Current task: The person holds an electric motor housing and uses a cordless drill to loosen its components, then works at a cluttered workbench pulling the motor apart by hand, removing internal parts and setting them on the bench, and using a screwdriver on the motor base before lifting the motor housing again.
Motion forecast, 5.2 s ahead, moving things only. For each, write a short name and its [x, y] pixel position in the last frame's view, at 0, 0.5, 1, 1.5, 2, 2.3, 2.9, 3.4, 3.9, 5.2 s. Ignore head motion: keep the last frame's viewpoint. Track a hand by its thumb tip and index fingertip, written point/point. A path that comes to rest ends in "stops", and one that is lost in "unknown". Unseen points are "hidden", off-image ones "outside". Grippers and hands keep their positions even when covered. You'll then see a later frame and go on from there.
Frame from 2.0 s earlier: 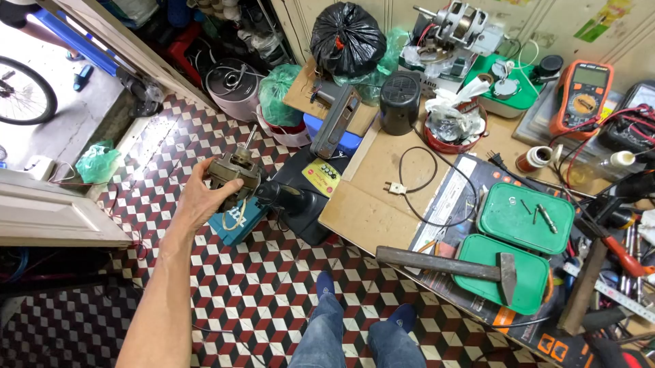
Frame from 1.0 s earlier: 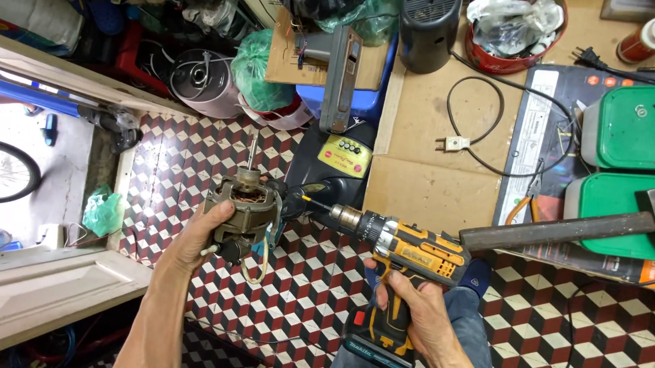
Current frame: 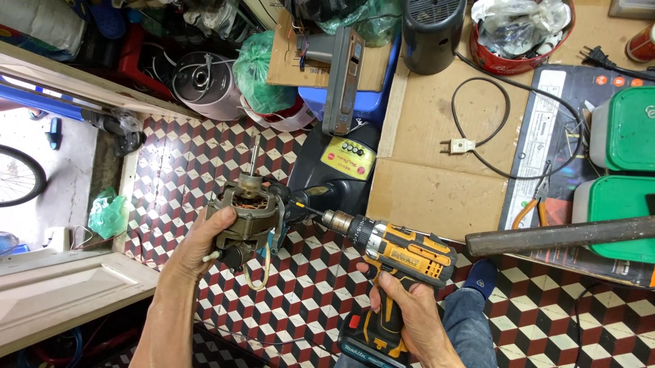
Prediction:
metal electric fan motor: [248, 215] [249, 215] [250, 214] [249, 214] [249, 214] [249, 213] [253, 216] [255, 218] [251, 221] [275, 198]
yellow and black cordless drill: [403, 258] [402, 255] [401, 253] [400, 253] [399, 253] [396, 252] [396, 252] [397, 255] [449, 290] [606, 355]
left hand: [228, 216]/[238, 205] [230, 215]/[245, 204] [231, 213]/[246, 204] [230, 212]/[244, 202] [231, 215]/[241, 205] [230, 215]/[237, 204] [234, 218]/[244, 209] [241, 222]/[243, 187] [281, 230]/[225, 211] [299, 216]/[242, 166]
right hand: [384, 273]/[374, 259] [382, 270]/[371, 256] [381, 270]/[371, 256] [378, 270]/[369, 256] [371, 272]/[364, 261] [368, 271]/[362, 265] [367, 270]/[362, 261] [368, 273]/[360, 263] [420, 295]/[422, 269] [542, 329]/[515, 308]

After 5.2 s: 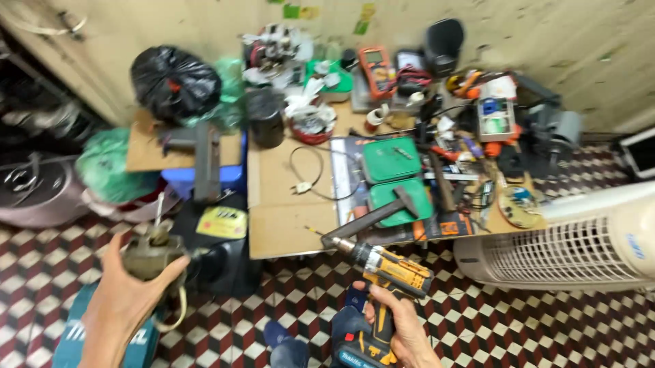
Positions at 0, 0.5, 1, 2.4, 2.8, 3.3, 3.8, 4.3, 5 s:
metal electric fan motor: [154, 258] [152, 269] [141, 280] [205, 268] [348, 234] [421, 183] [414, 187] [399, 191] [401, 187]
black fan stand with base: [213, 256] [213, 256] [213, 256] [194, 262] [144, 304] [234, 215] [246, 209] [243, 190] [248, 186]
yellow and black cordless drill: [391, 274] [497, 186] [469, 175] [460, 168] stops
hammer with dark handle: [374, 218] [374, 218] [374, 218] [374, 218] [374, 218] [374, 218] [374, 218] [389, 214] [368, 231]
left hand: [182, 264]/[114, 238] [172, 248]/[126, 241] [160, 259]/[124, 272] [195, 282]/[217, 274] [235, 292]/[247, 283] [334, 198]/[332, 196] [339, 187]/[334, 188] [377, 218]/[360, 225] [390, 212]/[386, 213]
right hand: [373, 288]/[359, 285] [478, 191]/[470, 188] [455, 175]/[449, 181] [205, 294]/[225, 221] [351, 234]/[357, 194] [429, 168]/[420, 164] [417, 163]/[408, 175] [399, 164]/[400, 175] [403, 164]/[403, 174]

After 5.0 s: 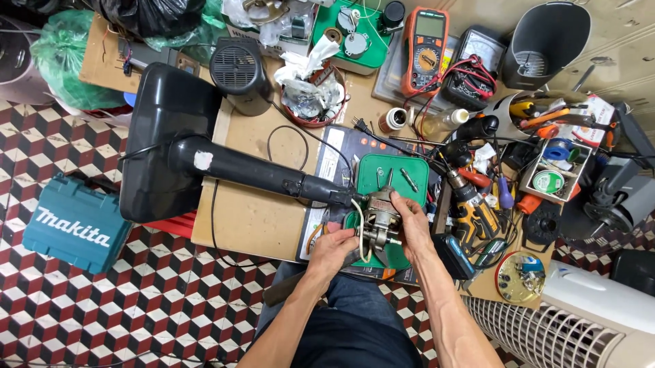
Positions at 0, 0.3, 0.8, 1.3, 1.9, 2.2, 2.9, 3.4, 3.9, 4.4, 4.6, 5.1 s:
metal electric fan motor: [382, 219] [381, 219] [380, 216] [378, 222] [379, 217] [379, 210] [375, 201] stops
black fan stand with base: [196, 156] [198, 156] [195, 157] [193, 160] [189, 157] [182, 155] stops
left hand: [358, 241]/[356, 234] [356, 240]/[355, 231] [353, 237]/[352, 228] [345, 236]/[352, 232] [345, 231]/[340, 226] [347, 218]/[347, 207] [347, 193]/[350, 192] [346, 196]/[346, 194] [346, 201]/[343, 186] [346, 194]/[344, 187] [348, 191]/[345, 185] [349, 187]/[349, 181]
right hand: [395, 195]/[394, 200] [393, 196]/[393, 200] [388, 202]/[400, 189] [389, 196]/[382, 203] [388, 194]/[381, 211] [391, 185]/[383, 208] [393, 205]/[401, 173] [368, 230]/[381, 181] [364, 230]/[381, 186] [362, 232]/[379, 192] [363, 230]/[378, 192] [367, 222]/[380, 193]

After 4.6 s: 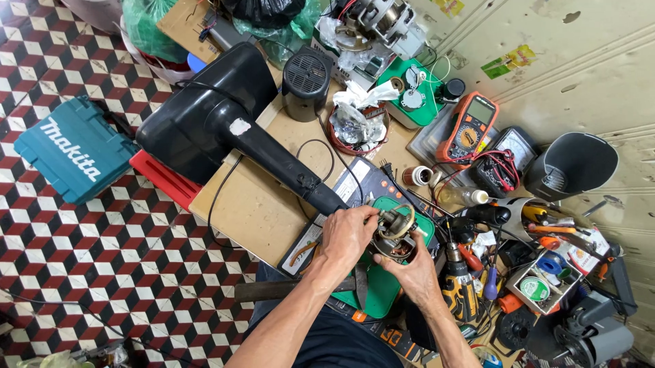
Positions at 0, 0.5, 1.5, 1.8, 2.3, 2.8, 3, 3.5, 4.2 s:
right hand: [375, 259]/[400, 229] [381, 253]/[400, 231] [382, 250]/[388, 242] [381, 247]/[386, 239] [382, 247]/[387, 239] [378, 250]/[399, 232] [377, 251]/[400, 231] [376, 253]/[397, 231] [374, 256]/[400, 232]

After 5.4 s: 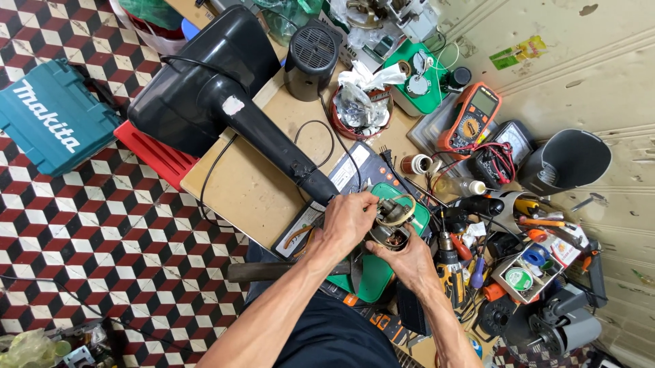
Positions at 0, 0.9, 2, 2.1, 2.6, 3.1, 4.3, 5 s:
metal electric fan motor: [390, 227] [383, 231] [389, 227] [389, 229] [388, 227] [390, 225] [387, 213] [379, 218]
left hand: [377, 204]/[381, 198] [364, 213]/[366, 204] [368, 206]/[368, 201] [369, 206]/[369, 201] [368, 206]/[369, 202] [368, 204]/[370, 199] [365, 191]/[367, 184] [323, 193]/[325, 178]
right hand: [368, 248]/[398, 223] [361, 252]/[388, 227] [370, 247]/[384, 229] [370, 247]/[383, 230] [370, 246]/[379, 229] [371, 244]/[380, 234] [366, 236]/[382, 230] [364, 238]/[389, 222]

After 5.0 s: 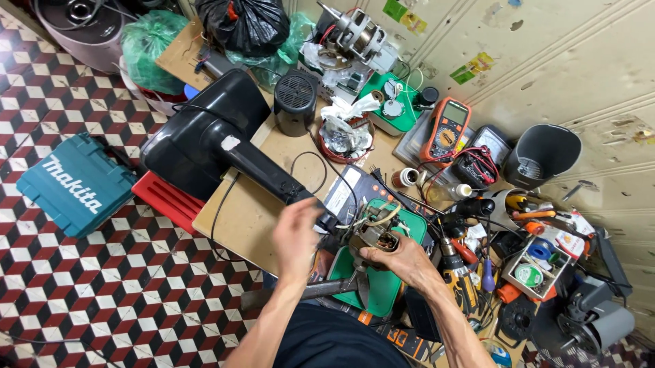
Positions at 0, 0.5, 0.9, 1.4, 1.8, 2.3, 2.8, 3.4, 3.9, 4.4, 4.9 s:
black fan stand with base: [223, 140] [222, 138] [221, 139] [223, 139] [220, 140] [222, 142] [221, 143] [220, 144] [220, 144] [227, 145] [249, 141]
left hand: [320, 216]/[321, 203] [323, 216]/[339, 215] [325, 213]/[337, 213] [328, 213]/[338, 215] [326, 214]/[333, 217] [330, 219]/[334, 218] [325, 225]/[329, 223] [359, 220]/[361, 212] [360, 221]/[360, 216] [377, 229]/[361, 219] [396, 251]/[362, 217]
right hand: [364, 254]/[388, 237] [364, 250]/[375, 238] [363, 251]/[375, 239] [363, 252]/[378, 239] [363, 252]/[376, 242] [365, 257]/[392, 233] [362, 260]/[387, 235] [363, 259]/[386, 236] [362, 261]/[384, 238] [359, 262]/[386, 238] [365, 261]/[394, 231]

